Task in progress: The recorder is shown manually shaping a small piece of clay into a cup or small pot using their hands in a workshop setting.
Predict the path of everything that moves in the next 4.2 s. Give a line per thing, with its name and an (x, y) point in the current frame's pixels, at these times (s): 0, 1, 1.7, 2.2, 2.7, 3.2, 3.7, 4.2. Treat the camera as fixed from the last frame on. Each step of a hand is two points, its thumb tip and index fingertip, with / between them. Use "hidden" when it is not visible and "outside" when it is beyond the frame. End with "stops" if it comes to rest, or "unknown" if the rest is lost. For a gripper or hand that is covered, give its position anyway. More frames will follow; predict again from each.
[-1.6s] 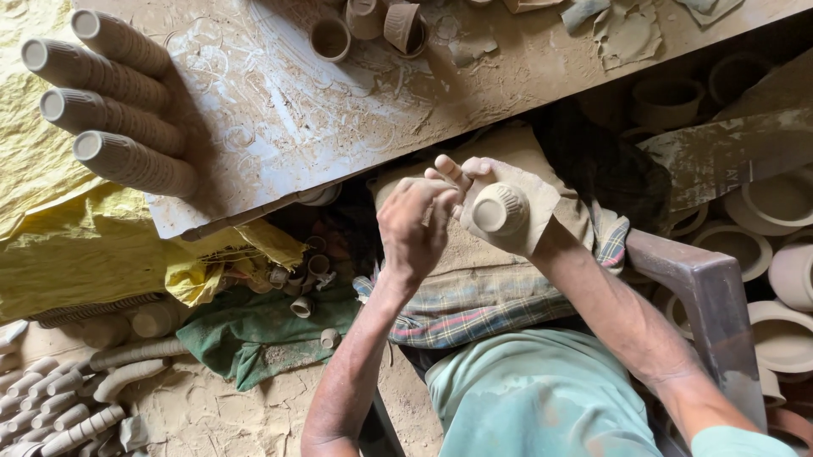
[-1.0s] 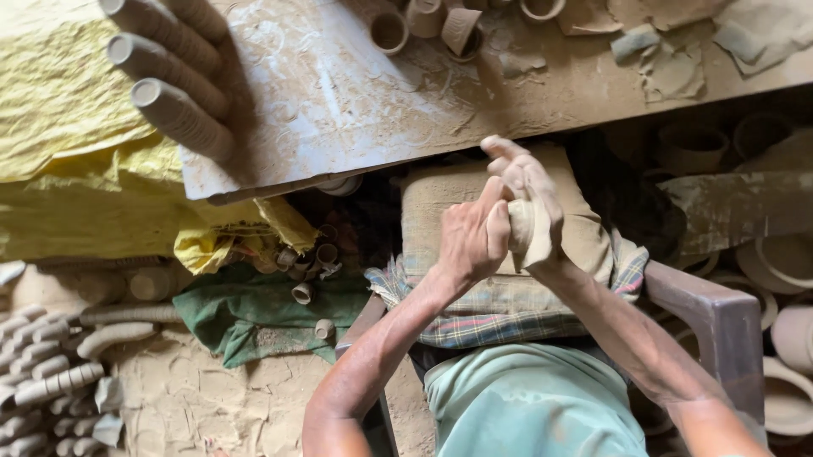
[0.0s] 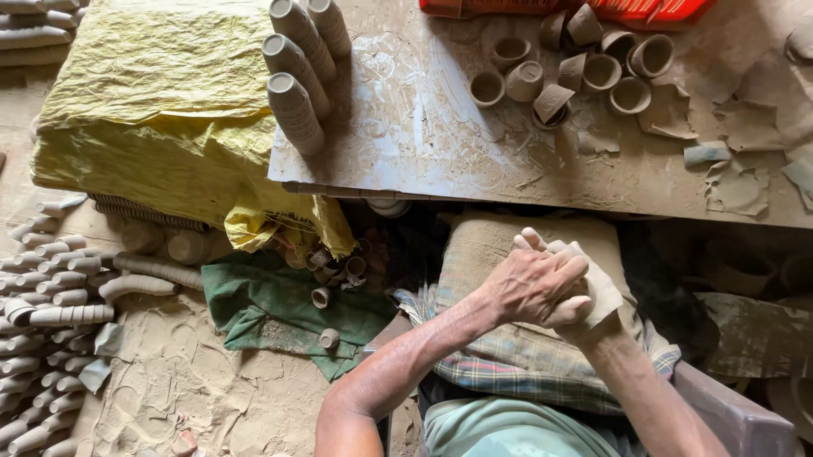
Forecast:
small ribbed clay cup: hidden (589, 330) (603, 312) hidden hidden hidden hidden (590, 300)
dusty piece of sandpaper: (600, 292) (616, 308) (635, 322) (615, 309) (618, 309) (628, 310) (613, 320) (610, 306)
left hand: (589, 302)/(575, 271) (601, 320)/(590, 292) (580, 257)/(582, 241) (612, 333)/(590, 294) (604, 322)/(595, 293) (607, 317)/(599, 293) (599, 296)/(600, 280) (590, 277)/(584, 270)
right hand: (573, 243)/(535, 234) (594, 258)/(559, 254) (601, 260)/(596, 276) (592, 260)/(560, 263) (598, 258)/(562, 259) (621, 256)/(588, 254) (654, 272)/(609, 272) (640, 252)/(590, 257)

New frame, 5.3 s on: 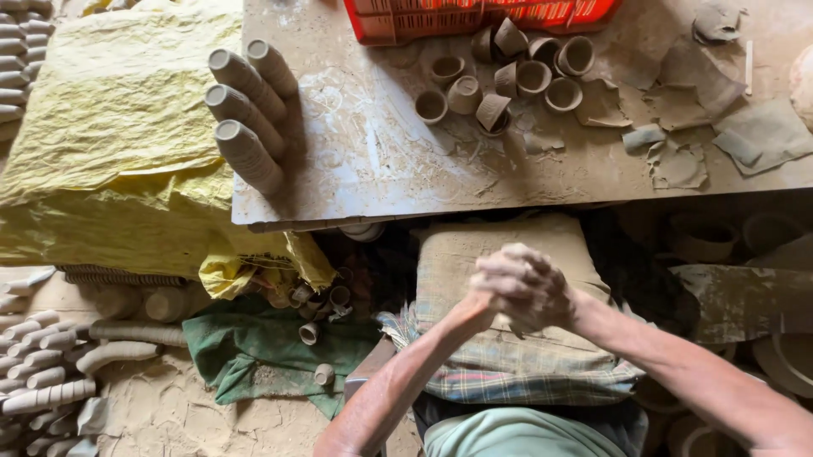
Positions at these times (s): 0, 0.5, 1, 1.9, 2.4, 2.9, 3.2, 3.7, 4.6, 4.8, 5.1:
small ribbed clay cup: hidden (526, 302) (529, 278) hidden hidden hidden hidden (512, 255) (526, 285) hidden hidden
dusty piece of sandpaper: hidden (549, 280) (544, 283) (535, 276) (521, 288) (529, 277) (516, 294) (544, 259) (538, 284) (542, 279) (530, 286)
left hand: (518, 275)/(528, 266) (538, 287)/(526, 268) (520, 266)/(524, 261) (513, 264)/(511, 254) (508, 259)/(521, 256) (508, 268)/(513, 264) (517, 269)/(520, 265) (500, 242)/(506, 235) (517, 262)/(525, 258) (527, 285)/(527, 273) (520, 266)/(530, 261)
right hand: (531, 245)/(519, 250) (519, 227)/(477, 242) (550, 227)/(513, 239) (520, 218)/(477, 230) (519, 235)/(508, 232) (516, 229)/(493, 240) (494, 257)/(500, 251) (534, 208)/(530, 231) (544, 232)/(507, 242) (546, 220)/(501, 235) (529, 251)/(511, 255)

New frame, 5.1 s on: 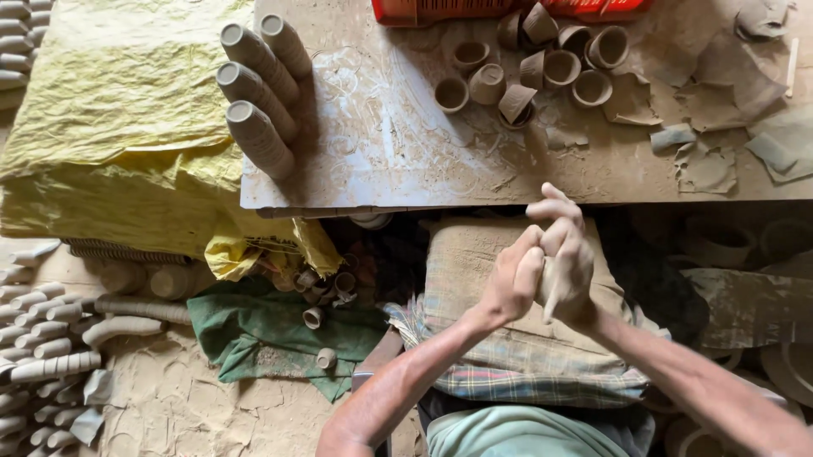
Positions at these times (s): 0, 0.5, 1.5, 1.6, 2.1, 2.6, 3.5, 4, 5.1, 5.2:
small ribbed clay cup: hidden hidden (532, 255) (530, 246) (513, 247) (516, 263) (520, 294) hidden hidden hidden
dusty piece of sandpaper: (553, 284) (572, 277) (563, 250) (562, 251) (565, 257) (560, 267) (548, 282) (539, 275) (527, 287) (535, 288)
left hand: (540, 261)/(550, 256) (553, 280)/(557, 272) (534, 241)/(527, 234) (532, 238)/(527, 233) (503, 209)/(520, 227) (534, 257)/(534, 247) (531, 270)/(531, 261) (522, 241)/(528, 242) (532, 247)/(538, 243) (536, 251)/(543, 246)
right hand: (555, 248)/(534, 250) (558, 207)/(505, 224) (518, 244)/(524, 231) (522, 249)/(531, 238) (576, 197)/(556, 226) (548, 207)/(498, 225) (537, 217)/(492, 238) (539, 237)/(517, 227) (535, 253)/(517, 235) (530, 275)/(513, 261)

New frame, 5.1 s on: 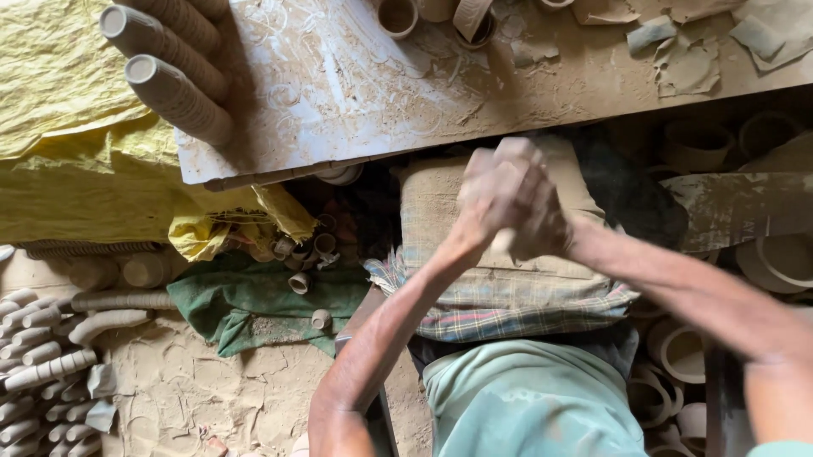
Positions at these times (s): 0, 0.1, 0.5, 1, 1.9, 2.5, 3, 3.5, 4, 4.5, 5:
small ribbed clay cup: hidden hidden hidden (520, 218) (492, 168) (507, 176) (512, 177) (531, 183) (531, 184) (539, 191) (552, 197)
dusty piece of sandpaper: (504, 240) (514, 239) (545, 238) (531, 220) (567, 173) (574, 187) (557, 176) (565, 170) (566, 179) (563, 175) (569, 178)
left hand: (510, 192)/(516, 187) (514, 196)/(522, 189) (523, 233)/(526, 218) (509, 192)/(514, 194) (470, 146)/(493, 146) (477, 158)/(512, 162) (510, 179)/(513, 153) (543, 211)/(523, 159) (543, 210)/(521, 159) (551, 223)/(531, 165) (549, 232)/(547, 173)
right hand: (510, 202)/(490, 183) (507, 226)/(489, 212) (519, 152)/(483, 180) (514, 174)/(500, 173) (589, 105)/(561, 131) (617, 114)/(583, 141) (575, 159)/(529, 142) (580, 157)/(535, 150) (566, 161)/(530, 135) (565, 183)/(538, 146) (574, 189)/(539, 149)

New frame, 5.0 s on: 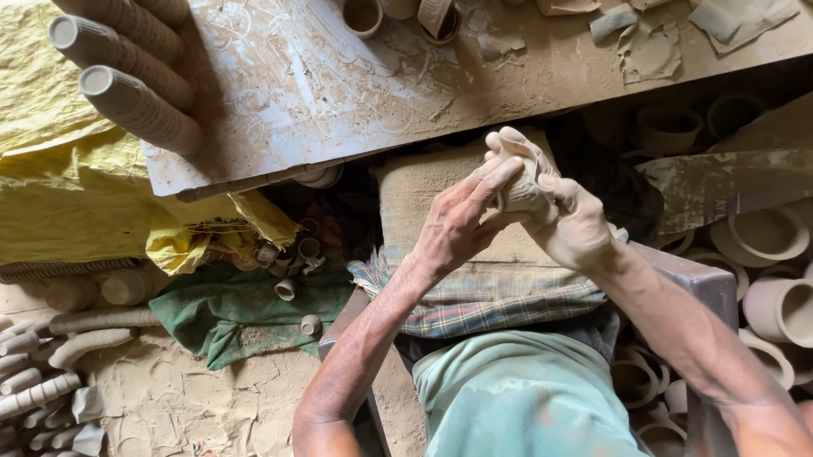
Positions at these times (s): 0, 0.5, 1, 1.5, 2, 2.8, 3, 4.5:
small ribbed clay cup: (522, 185) (521, 180) (530, 193) (533, 188) (534, 193) (531, 185) (530, 192) (534, 197)
dusty piece of sandpaper: (539, 165) (549, 166) (546, 190) (552, 162) (553, 177) (557, 180) (554, 185) (561, 172)
left hand: (523, 221)/(514, 161) (529, 214)/(509, 156) (522, 197)/(534, 185) (529, 218)/(517, 166) (522, 203)/(532, 190) (529, 209)/(516, 170) (532, 209)/(523, 181) (533, 224)/(528, 174)
right hand: (543, 176)/(507, 137) (549, 175)/(518, 138) (570, 205)/(531, 143) (560, 185)/(529, 133) (551, 214)/(529, 154) (552, 203)/(535, 144) (551, 213)/(540, 147) (563, 189)/(544, 142)

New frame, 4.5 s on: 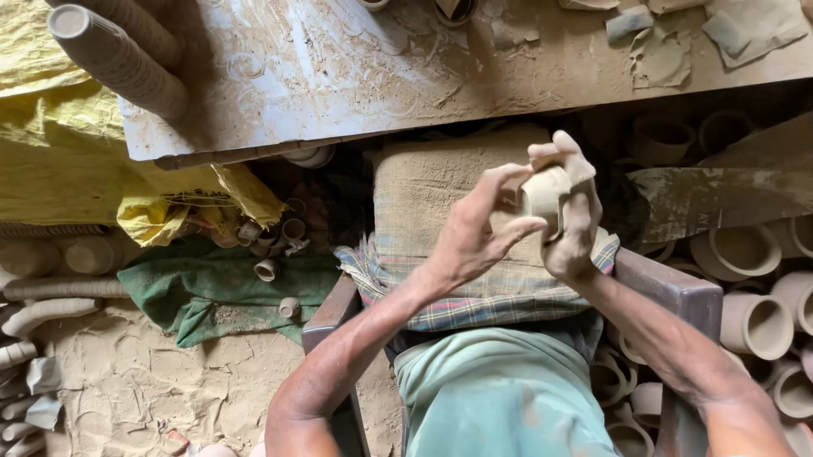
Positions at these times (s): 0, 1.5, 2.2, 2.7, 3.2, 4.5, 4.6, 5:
small ribbed clay cup: (542, 198) (532, 176) (495, 160) (506, 168) (484, 147) (479, 151) (482, 150) (501, 156)
dusty piece of sandpaper: (573, 175) (556, 170) (554, 155) (544, 161) (511, 156) (529, 156) (533, 155) (531, 131)
left hand: (538, 226)/(538, 174) (506, 203)/(527, 163) (508, 185)/(489, 128) (478, 158)/(496, 173) (498, 176)/(500, 162) (463, 152)/(482, 155) (463, 154)/(483, 156) (500, 181)/(503, 183)
right hand: (575, 192)/(558, 143) (581, 150)/(526, 131) (564, 184)/(561, 143) (552, 199)/(543, 162) (516, 192)/(518, 134) (562, 165)/(522, 142) (562, 174)/(521, 143) (531, 177)/(531, 108)

